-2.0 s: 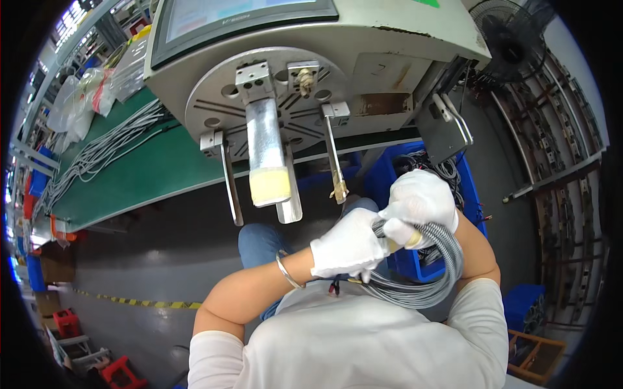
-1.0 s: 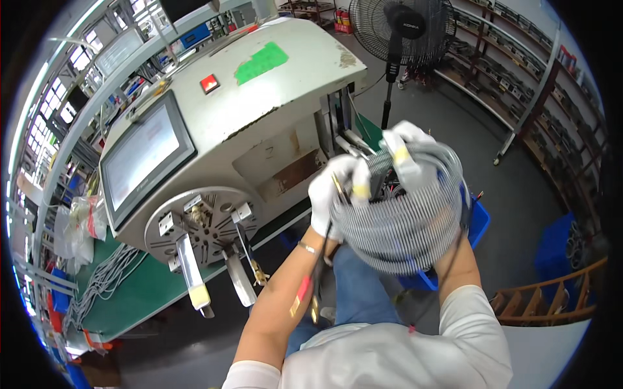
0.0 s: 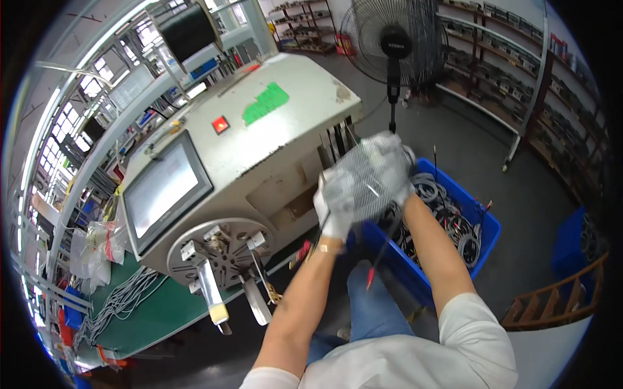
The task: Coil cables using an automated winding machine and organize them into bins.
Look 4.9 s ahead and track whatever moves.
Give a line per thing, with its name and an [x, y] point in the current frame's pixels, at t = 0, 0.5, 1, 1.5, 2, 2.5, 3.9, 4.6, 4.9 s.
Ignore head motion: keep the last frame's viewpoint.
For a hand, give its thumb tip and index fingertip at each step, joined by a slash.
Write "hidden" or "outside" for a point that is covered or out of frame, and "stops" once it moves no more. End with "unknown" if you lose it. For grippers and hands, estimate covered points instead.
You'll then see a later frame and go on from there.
gray braided cable with red and black plugs: [364, 181] [379, 269] [349, 282] [341, 298] [332, 312] [326, 312] [331, 302] [322, 315] [329, 323]
left hand: [342, 181]/[339, 171] [364, 290]/[357, 280] [319, 298]/[317, 283] [335, 315]/[317, 294] [329, 321]/[320, 313] [328, 327]/[329, 327] [323, 315]/[326, 318] [320, 336]/[299, 305] [331, 334]/[322, 311]
right hand: [370, 153]/[362, 144] [392, 242]/[381, 230] [368, 265]/[355, 252] [357, 288]/[343, 278] [344, 313]/[341, 303] [339, 302]/[333, 294] [351, 309]/[335, 284] [332, 322]/[339, 315] [335, 327]/[338, 319]

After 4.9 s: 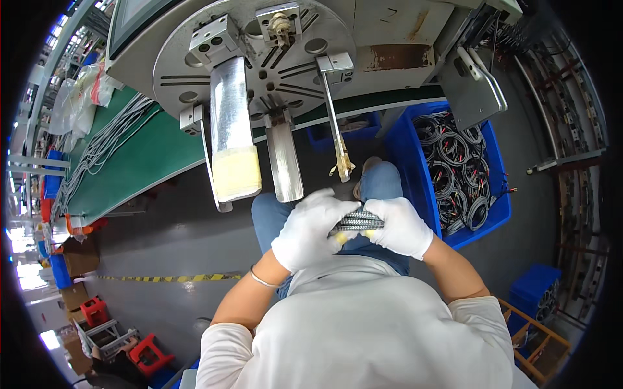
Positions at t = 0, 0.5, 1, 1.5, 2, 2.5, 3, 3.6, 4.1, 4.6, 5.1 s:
gray braided cable with red and black plugs: [356, 223] [356, 234] [352, 230] [360, 228] [359, 210] [362, 203] [365, 206] [367, 209] [367, 211] [354, 230] [364, 218]
left hand: [353, 238]/[356, 203] [352, 251]/[347, 239] [349, 250]/[341, 241] [360, 243]/[361, 238] [354, 216]/[347, 220] [357, 216]/[348, 221] [365, 225]/[354, 217] [363, 215]/[355, 183] [359, 215]/[349, 180] [363, 217]/[363, 211] [362, 232]/[358, 227]
right hand: [361, 231]/[366, 221] [359, 243]/[370, 234] [355, 240]/[366, 234] [367, 222]/[372, 216] [368, 191]/[375, 196] [376, 180]/[369, 182] [381, 196]/[378, 185] [379, 195]/[383, 193] [379, 204]/[377, 195] [361, 221]/[368, 217] [371, 207]/[377, 204]

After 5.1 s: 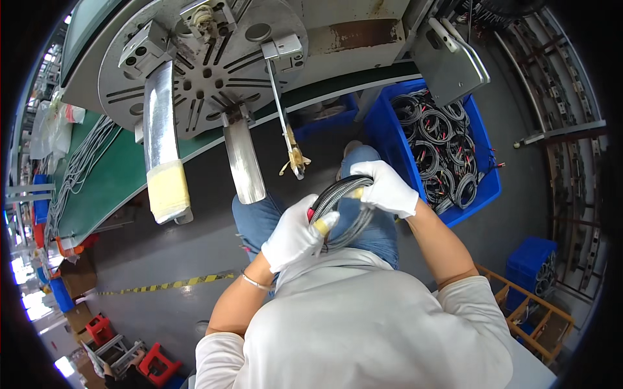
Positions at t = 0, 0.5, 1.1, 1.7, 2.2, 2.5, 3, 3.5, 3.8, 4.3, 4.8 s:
gray braided cable with red and black plugs: [342, 209] [465, 189] [486, 78] [476, 15] [438, 11] [441, 12] [481, 82] [459, 192] [441, 189] hidden hidden
gray braided cable with red and black plugs: hidden hidden hidden hidden hidden hidden hidden hidden hidden [92, 167] [99, 189]
left hand: [340, 224]/[336, 219] [466, 282]/[476, 219] [473, 118]/[461, 108] [465, 22]/[456, 26] [421, 12]/[417, 16] [423, 16]/[414, 4] [427, 87]/[417, 71] [302, 219]/[293, 205] [230, 210]/[221, 200] [122, 163]/[115, 157] [121, 150]/[121, 151]
right hand: [349, 196]/[355, 192] [451, 151]/[455, 160] [513, 83]/[500, 107] [483, 14]/[479, 28] [446, 2]/[439, 10] [451, 4]/[445, 8] [524, 112]/[539, 82] [462, 174]/[464, 180] [438, 161]/[444, 164] [406, 206]/[406, 211] [410, 193]/[411, 198]

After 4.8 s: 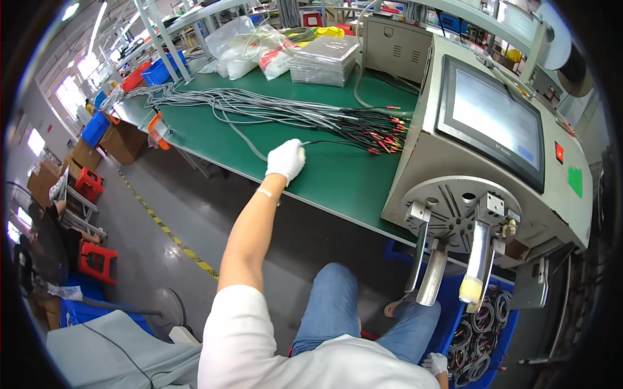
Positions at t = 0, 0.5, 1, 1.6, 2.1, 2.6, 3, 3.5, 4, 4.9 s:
gray braided cable with red and black plugs: [255, 149] [288, 169] [424, 255] [401, 250] [371, 236] [366, 222] [369, 215] [435, 227] [438, 236] [467, 265]
left hand: [302, 149]/[299, 149] [454, 122]/[474, 84] [445, 328]/[455, 320] [497, 228]/[503, 219] [449, 222]/[451, 212] [331, 217]/[332, 211] [327, 219]/[329, 212] [329, 232]/[331, 227] [338, 242]/[343, 237] [409, 279]/[418, 260]
right hand: [432, 352]/[429, 356] [432, 348]/[429, 352] [485, 325]/[483, 322] [493, 262]/[507, 255] [490, 237]/[499, 236] [494, 236]/[502, 238] [532, 270]/[531, 268] [541, 309]/[537, 305] [542, 310]/[538, 305] [531, 299]/[526, 301]

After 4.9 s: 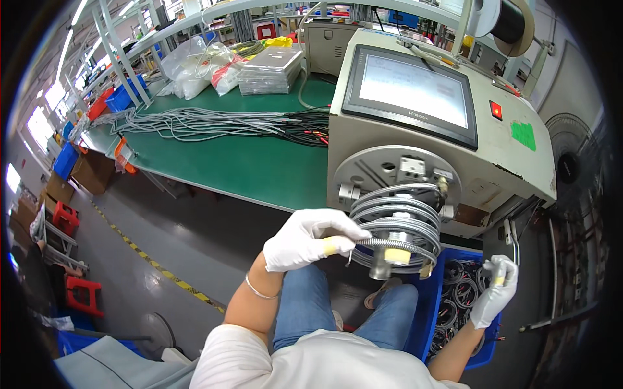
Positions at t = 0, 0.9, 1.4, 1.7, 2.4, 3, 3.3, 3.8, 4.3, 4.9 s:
gray braided cable with red and black plugs: [394, 229] [401, 266] [378, 307] [366, 306] [360, 310] [372, 304] [396, 325] [443, 334] [450, 334] [490, 306]
left hand: [348, 253]/[354, 235] [366, 256]/[361, 249] [361, 305]/[360, 294] [365, 302]/[360, 302] [367, 300]/[359, 303] [372, 279]/[370, 274] [403, 310]/[396, 310] [447, 298]/[436, 319] [439, 320]/[445, 293] [495, 262]/[492, 260]
right hand: [502, 262]/[496, 265] [401, 294]/[438, 236] [374, 316]/[377, 305] [382, 294]/[386, 290] [367, 297]/[366, 294] [400, 285]/[383, 301] [400, 318]/[405, 283] [454, 280]/[449, 288] [470, 277]/[463, 285] [518, 255]/[513, 264]

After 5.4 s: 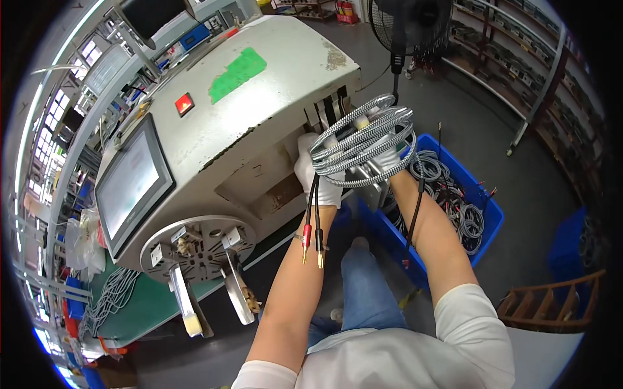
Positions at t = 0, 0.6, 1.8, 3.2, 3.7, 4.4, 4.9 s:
gray braided cable with red and black plugs: [362, 144] [377, 206] [337, 271] [322, 284] [305, 277] [299, 276] [308, 278]
left hand: [336, 140]/[328, 135] [353, 183]/[338, 170] [325, 289]/[321, 279] [313, 283]/[314, 286] [289, 277]/[294, 280] [292, 267]/[294, 274] [311, 284]/[310, 292]
right hand: [351, 131]/[350, 116] [374, 148]/[376, 136] [351, 259]/[354, 253] [327, 274]/[337, 269] [328, 272]/[320, 233] [316, 312]/[311, 294] [319, 317]/[321, 310]

